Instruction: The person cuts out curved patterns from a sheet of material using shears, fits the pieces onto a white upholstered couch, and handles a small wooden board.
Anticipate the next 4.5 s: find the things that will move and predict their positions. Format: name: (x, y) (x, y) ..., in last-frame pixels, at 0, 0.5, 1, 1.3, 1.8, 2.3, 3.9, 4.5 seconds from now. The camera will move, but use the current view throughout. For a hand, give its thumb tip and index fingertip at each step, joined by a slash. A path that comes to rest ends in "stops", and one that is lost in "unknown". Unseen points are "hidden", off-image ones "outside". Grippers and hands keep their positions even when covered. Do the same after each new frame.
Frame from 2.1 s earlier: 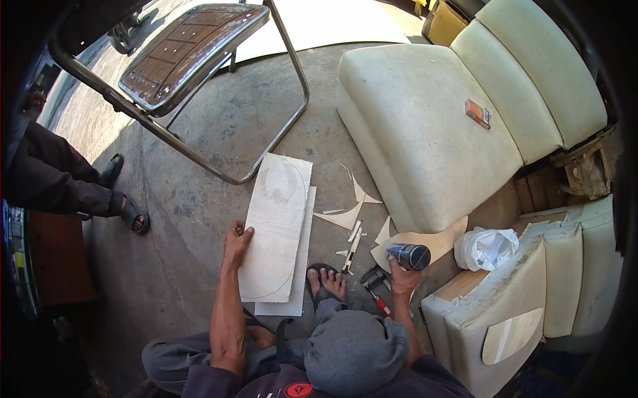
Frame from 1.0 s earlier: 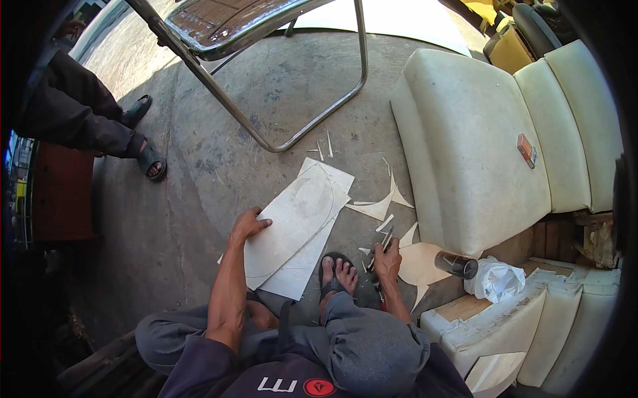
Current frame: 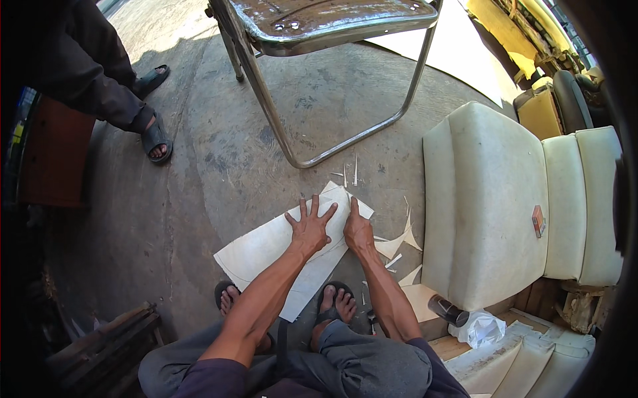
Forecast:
white plywood panel with curved outline: (285, 239) (279, 238) (281, 239) (281, 241) (282, 239) hidden (318, 235) (322, 234)
cream utility knife: (351, 203) (350, 203) (351, 208) (353, 211) (352, 213) (353, 218) (366, 201) (367, 214)
right hand: (351, 217)/(356, 197) (352, 222)/(355, 200) (354, 225)/(356, 205) (354, 228)/(357, 208) (354, 221)/(359, 216) (353, 232)/(359, 225) (369, 215)/(373, 206) (369, 225)/(373, 219)

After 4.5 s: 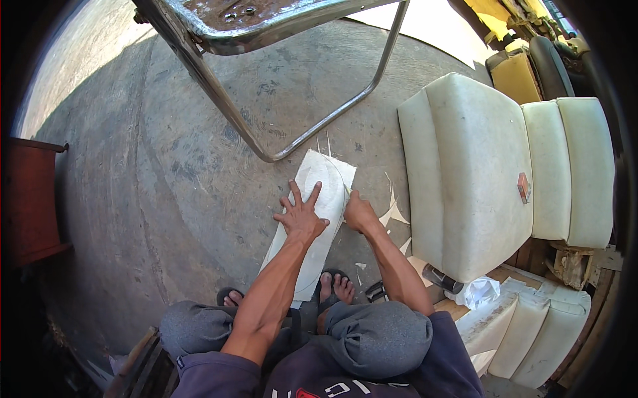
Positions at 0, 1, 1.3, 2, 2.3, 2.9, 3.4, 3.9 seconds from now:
white plywood panel with curved outline: (307, 223) (310, 222) (311, 222) (314, 222) (322, 198) stops
cream utility knife: (350, 195) (348, 216) (349, 220) (346, 230) (351, 207) (346, 213) (342, 220) (362, 228)
right hand: (353, 206)/(356, 198) (345, 226)/(352, 221) (344, 230)/(353, 225) (340, 241)/(349, 237) (346, 218)/(352, 215) (344, 224)/(352, 217) (338, 235)/(347, 227) (357, 235)/(361, 230)

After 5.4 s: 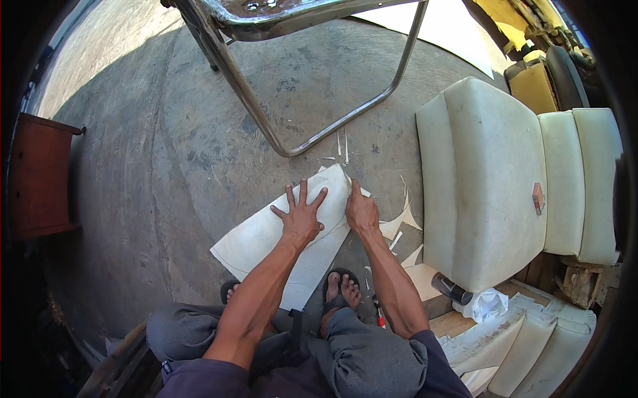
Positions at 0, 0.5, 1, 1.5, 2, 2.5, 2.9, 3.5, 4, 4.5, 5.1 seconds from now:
white plywood panel with curved outline: hidden (280, 224) (279, 227) (296, 221) (302, 228) (319, 223) (317, 223) (317, 224) (321, 226) (339, 238) (342, 246)
cream utility knife: (351, 184) (354, 185) (354, 199) (357, 200) (356, 205) (360, 194) (357, 203) (356, 217) (387, 224) (427, 194) (427, 207)
right hand: (353, 196)/(354, 181) (354, 197)/(356, 183) (356, 210)/(359, 202) (357, 212)/(360, 204) (357, 216)/(359, 211) (363, 205)/(364, 200) (359, 214)/(361, 209) (355, 231)/(359, 226) (375, 230)/(379, 230) (418, 196)/(407, 206) (402, 211)/(405, 209)

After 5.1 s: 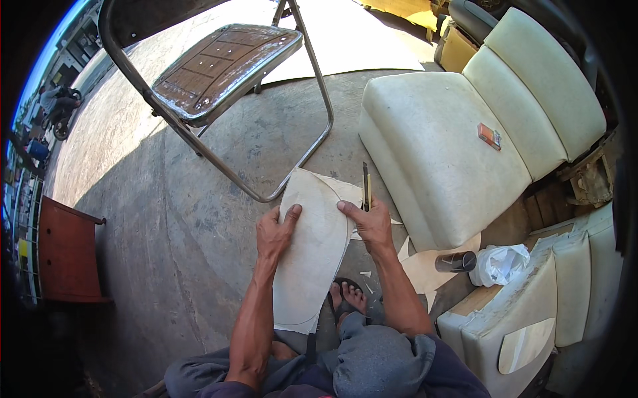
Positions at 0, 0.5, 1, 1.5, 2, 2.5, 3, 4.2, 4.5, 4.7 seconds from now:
white plywood panel with curved outline: (311, 247) (287, 249) (304, 264) (315, 288) (328, 287) (322, 291) (321, 292) (285, 249) (275, 252) (273, 253)
cream utility knife: (366, 190) (422, 193) (346, 212) (336, 255) (344, 238) (338, 243) hidden (339, 247) (329, 235) (318, 232)
curved triangular plywood offcut: (347, 191) (405, 180) (366, 192) stops
left hand: (298, 205)/(291, 214) (248, 199)/(249, 212) (268, 203)/(270, 217) (290, 234)/(292, 243) (301, 234)/(298, 244) (298, 237)/(295, 246) (295, 237)/(293, 246) (265, 256)/(247, 243) (311, 260)/(298, 228) (313, 262)/(299, 230)
right hand: (343, 201)/(351, 201) (395, 187)/(404, 189) (343, 213)/(336, 207) (340, 240)/(332, 246) (339, 234)/(335, 237) (339, 237)/(336, 246) (346, 248)/(342, 263) (346, 255)/(346, 246) (336, 245)/(335, 234) (330, 241)/(324, 229)

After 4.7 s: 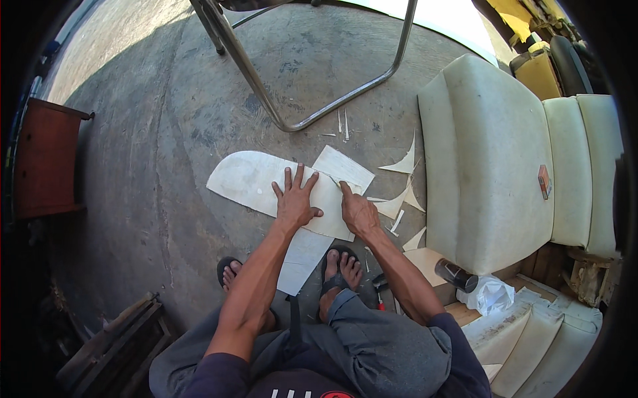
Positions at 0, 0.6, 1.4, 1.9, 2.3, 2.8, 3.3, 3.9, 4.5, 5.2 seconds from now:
cream utility knife: (337, 185) (333, 179) (341, 182) (348, 190) (336, 169) (348, 180) (352, 181) (354, 186) (351, 175) (356, 189)
right hand: (347, 200)/(345, 183) (351, 191)/(341, 175) (358, 197)/(350, 184) (360, 204)/(356, 192) (354, 183)/(348, 172) (364, 197)/(357, 184) (364, 197)/(361, 185) (362, 205)/(361, 196) (361, 195)/(360, 185) (362, 211)/(363, 197)

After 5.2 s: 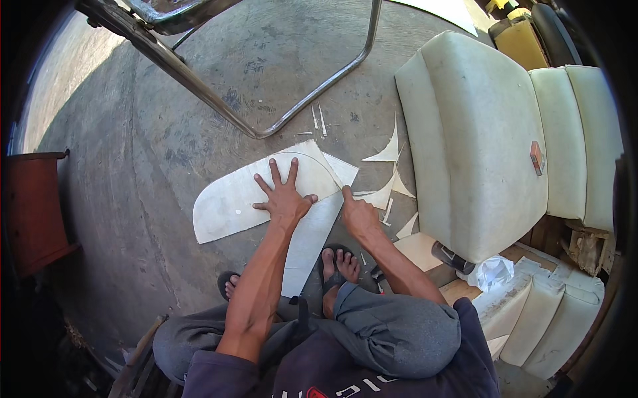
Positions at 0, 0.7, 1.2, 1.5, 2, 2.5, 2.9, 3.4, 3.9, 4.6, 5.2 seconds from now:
white plywood panel with curved outline: (264, 193) (260, 194) (260, 193) (260, 193) (260, 193) (264, 193) (292, 225) (283, 239) (253, 235) (254, 218) (268, 236)
cream utility knife: (340, 186) (327, 165) (332, 172) (335, 174) (343, 187) (386, 197) (393, 208) (393, 208) (393, 208) (393, 208) (342, 238)
narrow curved plywood offcut: hidden hidden hidden hidden hidden hidden (337, 182) (329, 201) (388, 168) stops
right hand: (349, 206)/(348, 191) (341, 178)/(336, 166) (347, 186)/(341, 174) (348, 192)/(344, 179) (353, 206)/(350, 192) (379, 204)/(391, 186) (342, 176)/(342, 182) (338, 189)/(325, 201) (331, 224)/(329, 217) (333, 227)/(329, 220) (344, 233)/(334, 215)

